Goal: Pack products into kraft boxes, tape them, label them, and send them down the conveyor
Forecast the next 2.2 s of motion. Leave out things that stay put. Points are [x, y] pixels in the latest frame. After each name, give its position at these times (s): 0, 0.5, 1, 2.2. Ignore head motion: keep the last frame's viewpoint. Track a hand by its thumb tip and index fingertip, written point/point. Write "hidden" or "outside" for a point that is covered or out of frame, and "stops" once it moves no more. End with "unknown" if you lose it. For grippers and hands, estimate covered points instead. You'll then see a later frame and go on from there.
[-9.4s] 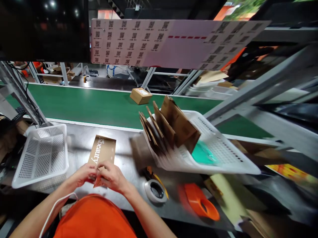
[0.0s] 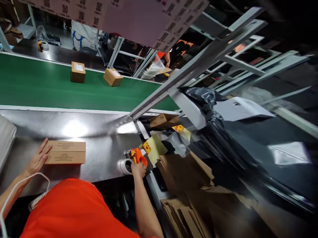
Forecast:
kraft box with black print: [66, 153] [68, 154] [71, 154] [59, 164]
yellow tape dispenser: [127, 163] [125, 164] [97, 145] [76, 152]
left hand: [47, 154]/[53, 146] [49, 155]/[55, 148] [52, 153]/[59, 146] [41, 145]/[42, 151]
right hand: [134, 161]/[140, 158] [127, 160]/[130, 160] [101, 152]/[98, 141] [81, 158]/[72, 151]

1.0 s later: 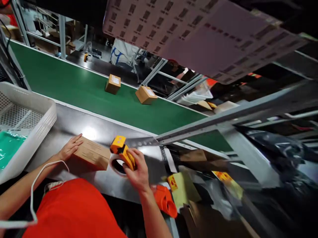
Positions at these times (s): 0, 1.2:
kraft box with black print: [92, 154] [81, 159]
yellow tape dispenser: [121, 156] [97, 154]
left hand: [78, 147]/[83, 143] [71, 136]/[69, 142]
right hand: [124, 164]/[124, 152] [102, 162]/[95, 152]

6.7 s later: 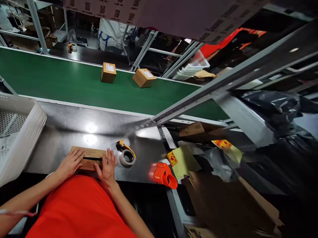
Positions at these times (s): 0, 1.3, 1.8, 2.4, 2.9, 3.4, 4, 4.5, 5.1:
kraft box with black print: [89, 159] [80, 158] [82, 156] [83, 156] [84, 158] [87, 159] [88, 158] [86, 158] [84, 157]
yellow tape dispenser: [126, 154] [126, 154] [126, 154] [126, 154] [126, 154] [125, 152] [94, 153] [98, 153] [91, 150]
green product packet: hidden [79, 160] [76, 159] [77, 160] [86, 157] hidden hidden hidden hidden
left hand: [82, 162]/[86, 152] [72, 165]/[68, 169] [73, 164]/[69, 167] [72, 162]/[70, 167] [82, 166]/[82, 163] [73, 161]/[79, 154] [80, 151]/[85, 146] unknown
right hand: [96, 162]/[101, 150] [86, 158]/[86, 156] [81, 157]/[80, 156] [83, 156]/[76, 151] [90, 166]/[93, 165] [128, 153]/[130, 148] [105, 158]/[94, 150] [106, 159]/[97, 152] [99, 156]/[91, 149]

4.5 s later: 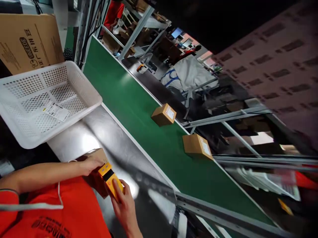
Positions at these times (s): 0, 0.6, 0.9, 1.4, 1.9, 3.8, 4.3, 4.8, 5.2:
kraft box with black print: [97, 172] [96, 170] [95, 172] [97, 172] [98, 173] [100, 166] [109, 166] [101, 149] [104, 155]
yellow tape dispenser: [111, 180] [105, 168] [103, 165] [103, 165] [101, 164] [137, 223] [140, 224] [142, 225] [145, 226]
white shipping label: [56, 110] [56, 110] [56, 110] [56, 110] [56, 110] [56, 110] [56, 110] [59, 111] [73, 106]
right hand: [115, 192]/[113, 179] [109, 183]/[107, 168] [106, 177]/[104, 164] [109, 177]/[104, 162] [106, 174]/[104, 162] [125, 209]/[123, 195] unknown

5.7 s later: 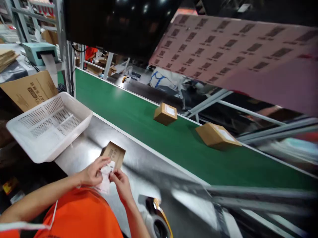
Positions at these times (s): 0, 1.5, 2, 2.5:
white shipping label: [105, 177] [105, 183] [101, 180] [113, 160]
left hand: [103, 178]/[111, 164] [109, 173]/[106, 176] unknown
right hand: [109, 172]/[110, 175] [111, 176]/[106, 173] [107, 180]/[104, 182] [120, 155]/[122, 155]

